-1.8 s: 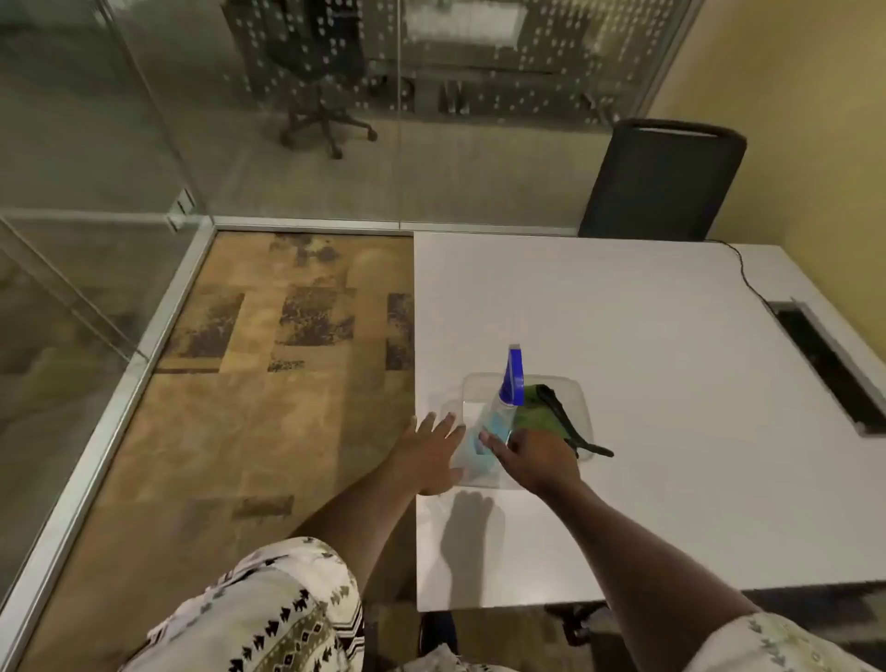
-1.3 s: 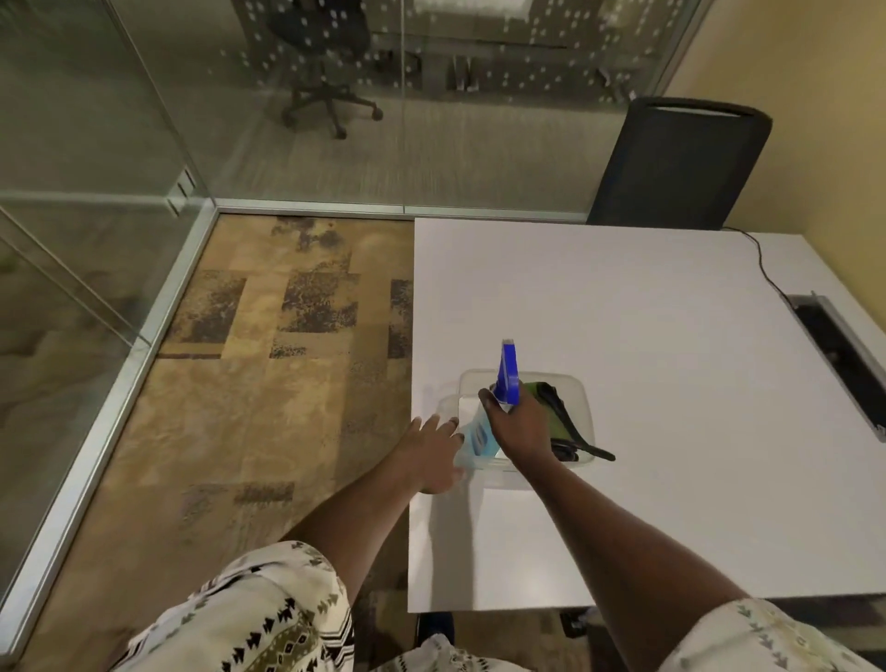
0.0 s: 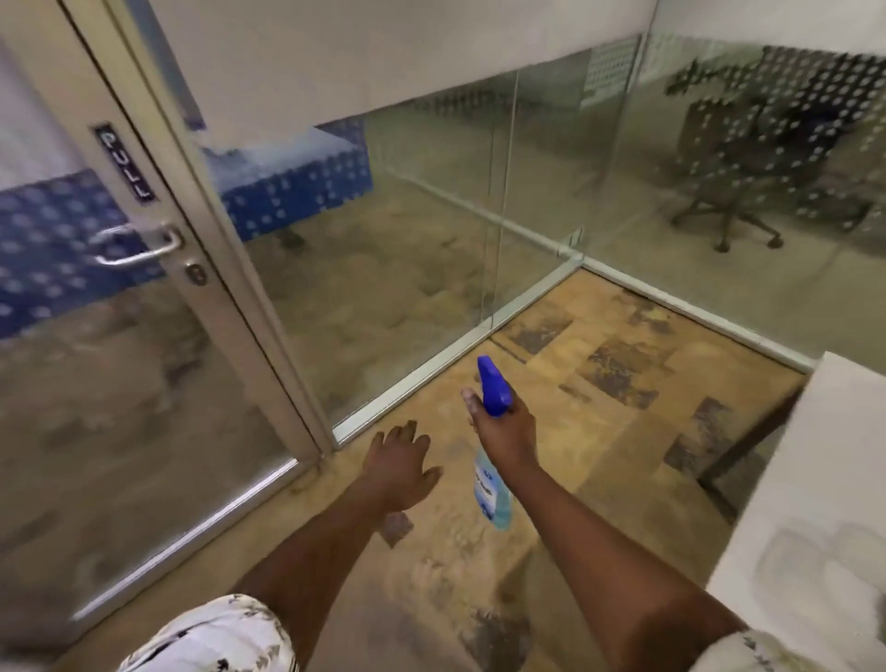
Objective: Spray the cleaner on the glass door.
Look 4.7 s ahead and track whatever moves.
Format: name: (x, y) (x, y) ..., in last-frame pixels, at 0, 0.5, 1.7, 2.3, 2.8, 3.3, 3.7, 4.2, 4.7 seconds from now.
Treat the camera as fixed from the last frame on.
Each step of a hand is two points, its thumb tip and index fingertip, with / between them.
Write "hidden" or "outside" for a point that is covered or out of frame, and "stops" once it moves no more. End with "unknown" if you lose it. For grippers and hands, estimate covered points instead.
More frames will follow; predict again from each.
spray bottle with blue nozzle: (493, 454) (205, 462) outside outside outside outside outside outside outside
left hand: (438, 467)/(423, 437) (152, 470)/(132, 452) outside outside outside outside outside outside outside
right hand: (465, 390)/(475, 385) (156, 409)/(165, 411) outside outside outside outside outside outside outside

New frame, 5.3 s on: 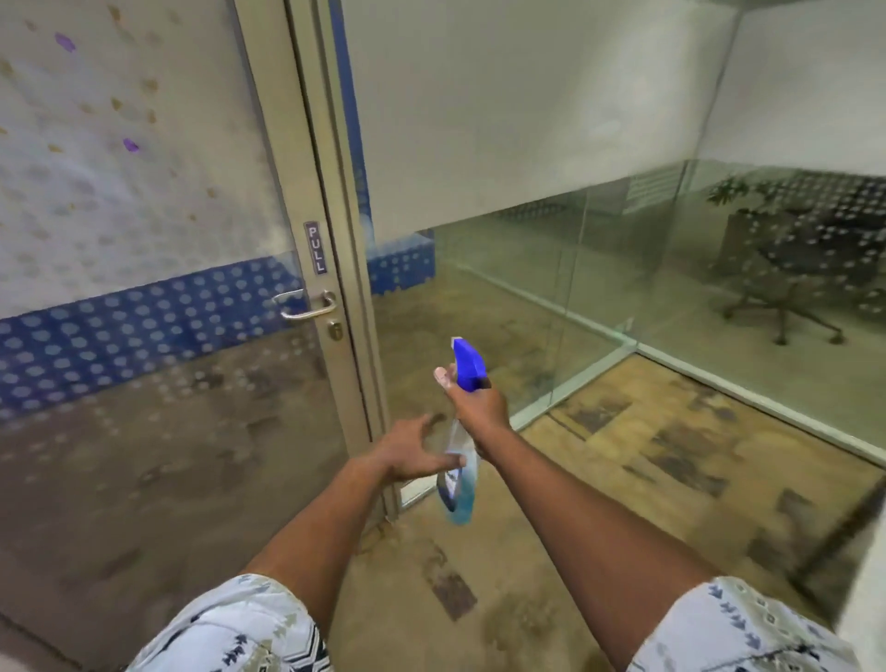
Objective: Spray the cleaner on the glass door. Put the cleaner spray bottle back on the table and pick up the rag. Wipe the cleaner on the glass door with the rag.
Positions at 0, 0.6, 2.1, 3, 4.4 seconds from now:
spray bottle with blue nozzle: (461, 441) (866, 548) outside outside hidden
green rag with black trim: hidden outside outside outside (257, 503)
left hand: (466, 461)/(439, 416) (832, 559)/(818, 539) outside outside (264, 476)/(264, 470)
right hand: (436, 370)/(446, 379) (814, 472)/(824, 499) outside outside (280, 445)/(291, 467)

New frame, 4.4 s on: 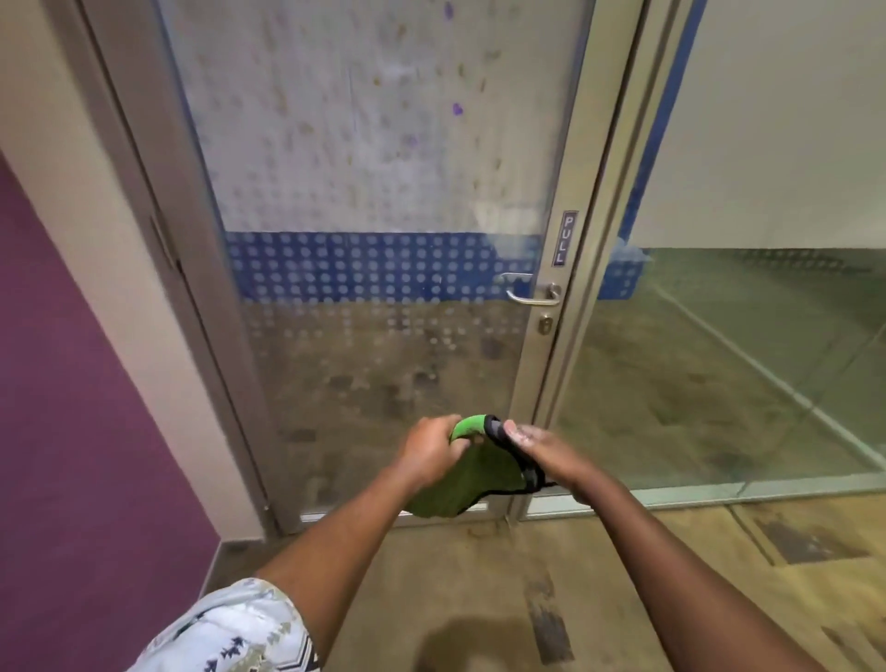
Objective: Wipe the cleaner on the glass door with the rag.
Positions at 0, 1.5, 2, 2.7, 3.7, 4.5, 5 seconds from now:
green rag with black trim: (478, 468) (424, 269) (427, 247) (478, 236) (375, 202) (285, 239) (313, 320)
left hand: (469, 439)/(467, 433) (414, 258)/(419, 258) (413, 240)/(406, 236) (317, 250)/(303, 249) (263, 246)/(248, 220) (225, 233)/(215, 205) (230, 249)/(218, 216)
right hand: (499, 420)/(493, 443) (457, 269)/(429, 293) (467, 238)/(464, 281) (486, 221)/(510, 248) (379, 247)/(378, 210) (272, 276)/(252, 244) (325, 344)/(313, 348)

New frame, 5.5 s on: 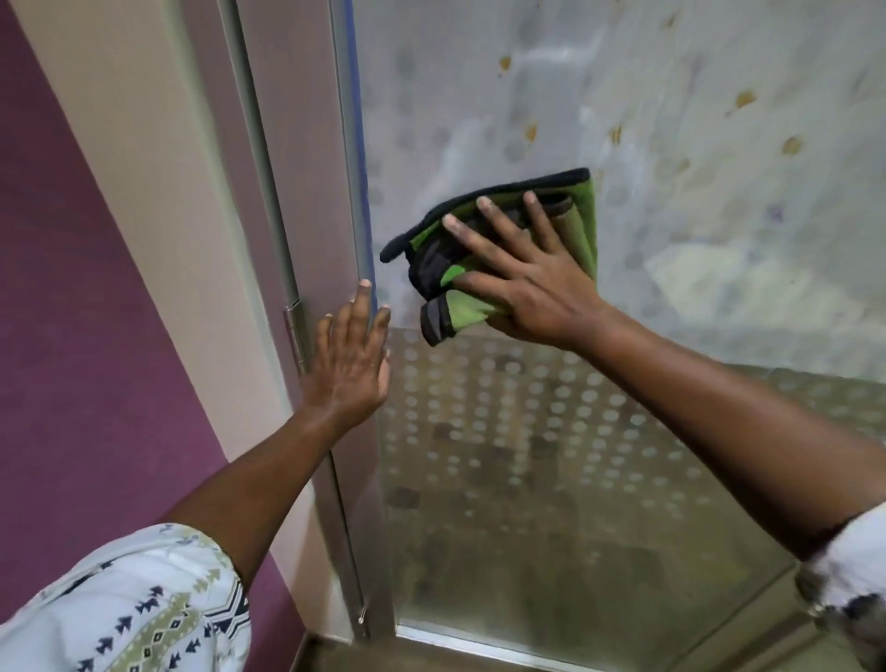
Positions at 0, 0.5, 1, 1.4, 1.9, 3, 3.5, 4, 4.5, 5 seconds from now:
green rag with black trim: (498, 249) (516, 339) (553, 203) (587, 166) (536, 90) (549, 76) outside (432, 227) (430, 312) (543, 180)
left hand: (382, 363)/(378, 312) (389, 331)/(379, 287) (403, 140)/(372, 71) (395, 144)/(370, 64) (391, 149)/(373, 68) (385, 151)/(371, 71) (389, 147)/(371, 63) (340, 221)/(319, 144) (335, 239)/(317, 168) (437, 147)/(432, 55)
right hand: (485, 295)/(463, 271) (524, 371)/(487, 345) (517, 270)/(494, 189) (572, 212)/(531, 161) (487, 165)/(474, 67) (517, 137)/(486, 47) (417, 29)/outside (397, 285)/(378, 222) (426, 333)/(390, 304) (511, 221)/(498, 148)

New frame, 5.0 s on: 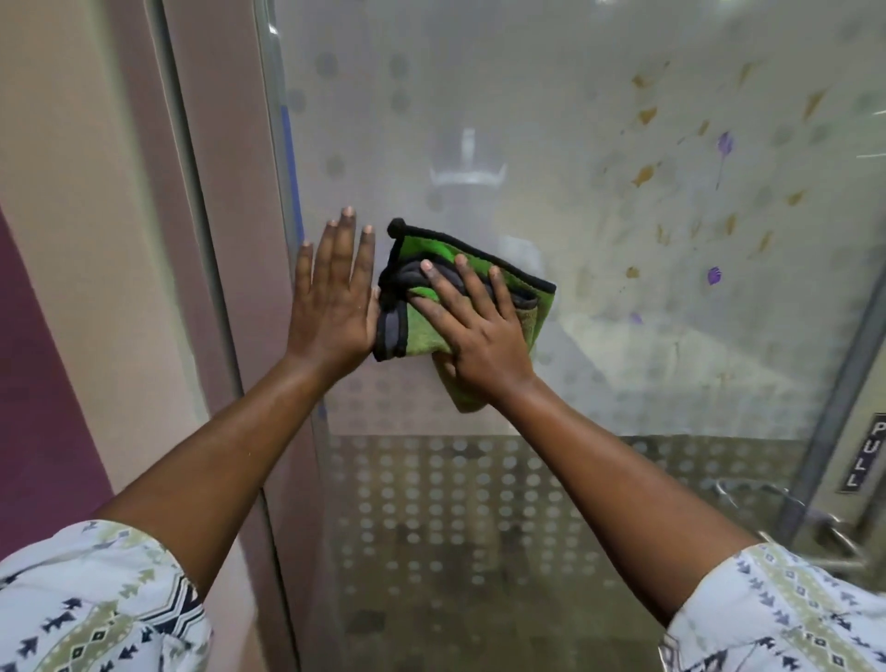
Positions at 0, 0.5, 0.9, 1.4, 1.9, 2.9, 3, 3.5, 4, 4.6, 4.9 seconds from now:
green rag with black trim: (461, 305) (609, 411) (811, 428) (714, 463) (692, 465) (856, 208) (816, 218) (871, 231) (745, 333) (726, 261) (884, 107)
left hand: (372, 287)/(363, 225) (525, 301)/(521, 240) (527, 301)/(522, 240) stops
right hand: (440, 337)/(422, 284) (598, 450)/(580, 400) (770, 457)/(797, 390) (667, 490)/(702, 430) (657, 436)/(715, 442) (786, 199)/(883, 141) (737, 212)/(830, 147) (810, 260)/(832, 181) (709, 364)/(698, 308) (697, 300)/(671, 241) (825, 136)/(840, 50)

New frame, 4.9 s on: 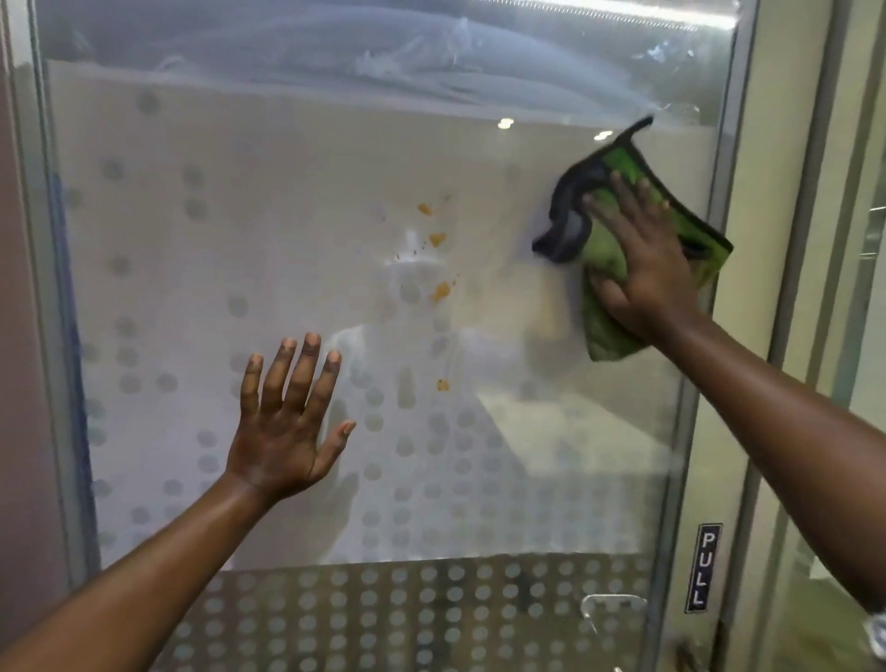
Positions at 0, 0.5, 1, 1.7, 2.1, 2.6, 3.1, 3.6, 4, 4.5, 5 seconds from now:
green rag with black trim: (630, 247) (512, 334) (431, 208) (494, 241) (465, 487) (432, 246) (255, 501) (193, 211) (156, 417) (366, 398) (529, 514)
left hand: (346, 413)/(328, 348) (345, 412)/(329, 349) (347, 413)/(330, 349) (344, 413)/(328, 350) (331, 419)/(326, 352) (42, 360)/(10, 290) (46, 355)/(9, 292) (45, 355)/(10, 293) (59, 425)/(21, 359) (97, 483)/(31, 422) (118, 482)/(34, 424)
right hand: (592, 266)/(591, 198) (501, 365)/(462, 317) (383, 247)/(377, 161) (451, 279)/(447, 204) (457, 541)/(409, 480) (376, 267)/(406, 188) (241, 546)/(198, 501) (136, 232)/(135, 151) (114, 466)/(90, 392) (346, 424)/(333, 361) (498, 507)/(561, 507)

